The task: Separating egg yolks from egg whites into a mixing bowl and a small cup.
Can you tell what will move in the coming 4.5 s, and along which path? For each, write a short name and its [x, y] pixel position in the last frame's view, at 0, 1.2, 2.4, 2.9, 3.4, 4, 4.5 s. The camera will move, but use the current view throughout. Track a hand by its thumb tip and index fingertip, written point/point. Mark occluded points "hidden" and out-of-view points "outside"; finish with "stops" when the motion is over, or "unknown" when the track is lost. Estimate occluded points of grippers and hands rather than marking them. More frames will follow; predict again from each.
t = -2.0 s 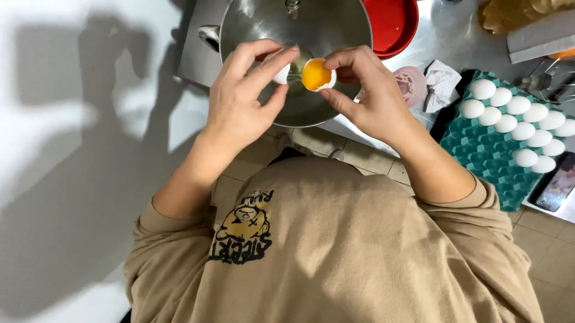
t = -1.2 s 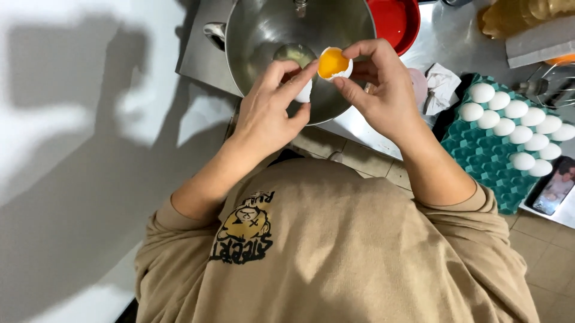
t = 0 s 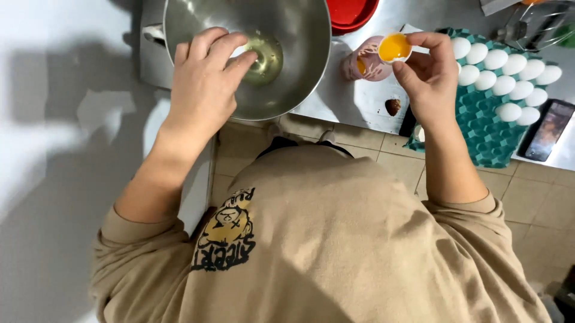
larger white eggshell half: [394, 48] [396, 49] [393, 58] [391, 62] [386, 65] [387, 70] [351, 73]
smaller white eggshell half: [239, 49] [233, 60] hidden hidden hidden [204, 44] [250, 39]
left hand: [229, 72]/[248, 58] [242, 74]/[242, 39] [192, 61]/[196, 60] [189, 73]/[200, 71] [185, 73]/[193, 68] [210, 61]/[211, 27] [260, 62]/[257, 19]
right hand: [394, 65]/[411, 43] [394, 71]/[400, 46] [388, 79]/[398, 58] [385, 80]/[399, 57] [383, 84]/[396, 65] [385, 87]/[399, 67] [361, 92]/[376, 69]

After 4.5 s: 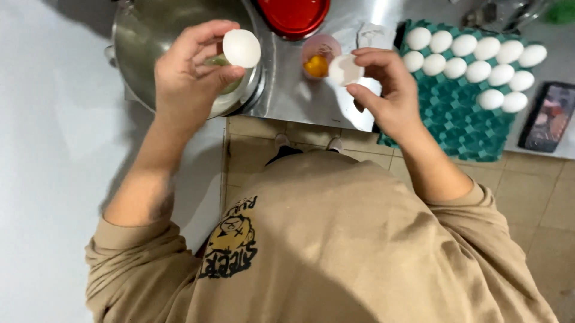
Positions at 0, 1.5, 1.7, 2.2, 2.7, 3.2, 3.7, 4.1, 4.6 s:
larger white eggshell half: [345, 71] [346, 93] stops
smaller white eggshell half: [242, 48] [346, 91] stops
white egg: [434, 65] [434, 65] [434, 65] [434, 65] [434, 65] [434, 65] [454, 35] [440, 39] [497, 37]
left hand: [244, 70]/[236, 30] [364, 103]/[368, 86] [356, 100]/[359, 86] [349, 89]/[354, 78] [394, 58]/[416, 26] [387, 55]/[398, 33] [391, 53]/[407, 26] [383, 52]/[400, 26] [411, 63]/[414, 33]
right hand: [348, 89]/[361, 65] [572, 87]/[547, 87] outside outside/[549, 111] outside/[552, 78] outside/[573, 108] [573, 92]/[545, 93] outside outside

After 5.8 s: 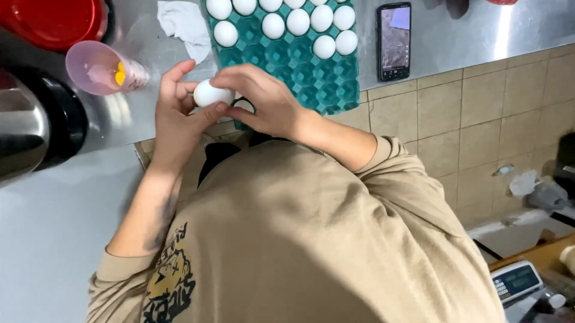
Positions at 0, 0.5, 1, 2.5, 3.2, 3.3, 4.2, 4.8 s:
white egg: [213, 94] [171, 66] [117, 31] [62, 99] [73, 107] [73, 108] [73, 98] [57, 100]
left hand: [224, 106]/[195, 65] [130, 140]/[86, 100] [5, 161]/[2, 149] [69, 113]/[21, 83] [70, 118]/[49, 90] [72, 113]/[56, 91] [84, 101]/[81, 87] [81, 94]/[67, 72]
right hand: [226, 112]/[215, 81] [200, 80]/[192, 32] [156, 45]/[137, 5] [74, 119]/[40, 80] [80, 123]/[58, 90] [78, 128]/[58, 89] [90, 109]/[76, 80] [120, 91]/[83, 71]

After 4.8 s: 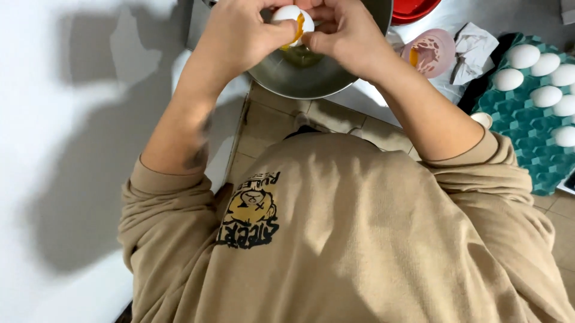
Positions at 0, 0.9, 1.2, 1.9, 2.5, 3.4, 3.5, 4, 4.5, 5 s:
white egg: [293, 24] [316, 11] [321, 9] [331, 20] [331, 21] [344, 5] [348, 4] [358, 4] [333, 31] [335, 24]
smaller white eggshell half: hidden [274, 31] [282, 30] [293, 35] [298, 38] [302, 33] [302, 32] [293, 29] [286, 30] [284, 30]
left hand: [290, 28]/[293, 5] [273, 50]/[271, 13] [281, 53]/[273, 15] [289, 57]/[286, 19] [293, 57]/[292, 18] [296, 52]/[294, 12] [296, 51]/[292, 11] [288, 49]/[282, 8] [283, 50]/[276, 9] [281, 50]/[273, 10]
right hand: [307, 42]/[295, 11] [328, 26]/outside [332, 26]/outside [341, 30]/outside [343, 29]/outside [351, 19]/outside [353, 18]/outside [364, 23]/outside [338, 45]/[333, 11] [337, 38]/[333, 4]

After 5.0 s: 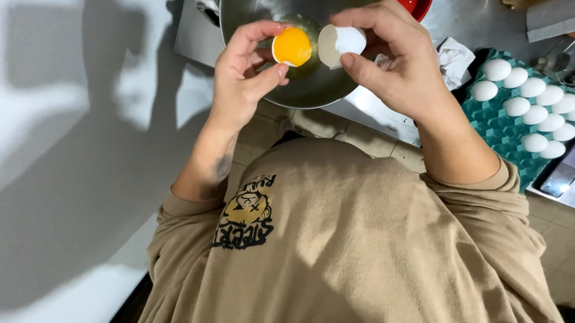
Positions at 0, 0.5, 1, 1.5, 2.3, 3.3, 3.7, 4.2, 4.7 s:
white egg: [341, 46] [337, 47] [337, 46] [334, 47] [330, 44] [350, 43] [347, 51] [345, 57] [342, 54]
smaller white eggshell half: [290, 48] [293, 47] [297, 48] [300, 51] [282, 45] [313, 58] [315, 61] [315, 65] [315, 66]
left hand: [286, 67]/[280, 29] [289, 67]/[284, 28] [294, 68]/[288, 33] [297, 69]/[293, 36] [283, 63]/[278, 34] [307, 72]/[315, 38] [309, 76]/[319, 41] [310, 77]/[321, 40] [306, 79]/[314, 41]
right hand: [342, 58]/[340, 28] [343, 60]/[340, 29] [339, 57]/[339, 26] [336, 58]/[335, 29] [344, 53]/[341, 28] [364, 48]/[359, 25] [356, 59]/[353, 33] [354, 65]/[349, 39] [347, 65]/[342, 36]

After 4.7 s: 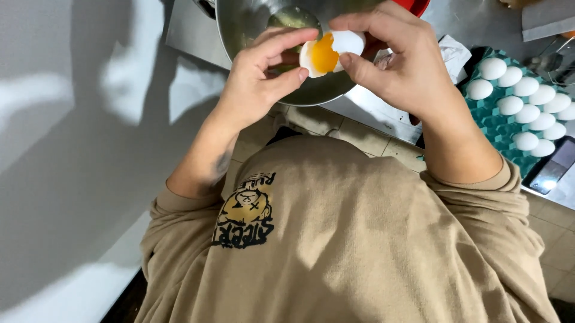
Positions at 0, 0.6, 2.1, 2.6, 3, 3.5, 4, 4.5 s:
white egg: [342, 48] [350, 44] [341, 57] [375, 25] [487, 58] [484, 114] [398, 113] [373, 103]
smaller white eggshell half: [314, 59] [313, 58] [283, 39] [281, 48] [329, 75] [316, 49] [349, 77] [368, 100]
left hand: [305, 73]/[314, 34] [301, 71]/[308, 33] [282, 52]/[278, 13] [285, 62]/[281, 28] [334, 87]/[336, 51] [313, 57]/[327, 34] [350, 89]/[369, 62] [363, 110]/[381, 90]
right hand: [347, 58]/[342, 28] [352, 57]/[347, 21] [343, 74]/[333, 26] [380, 41]/[385, 15] [506, 65]/[501, 47] [486, 127]/[501, 109] [402, 123]/[411, 103] [401, 133]/[415, 116]

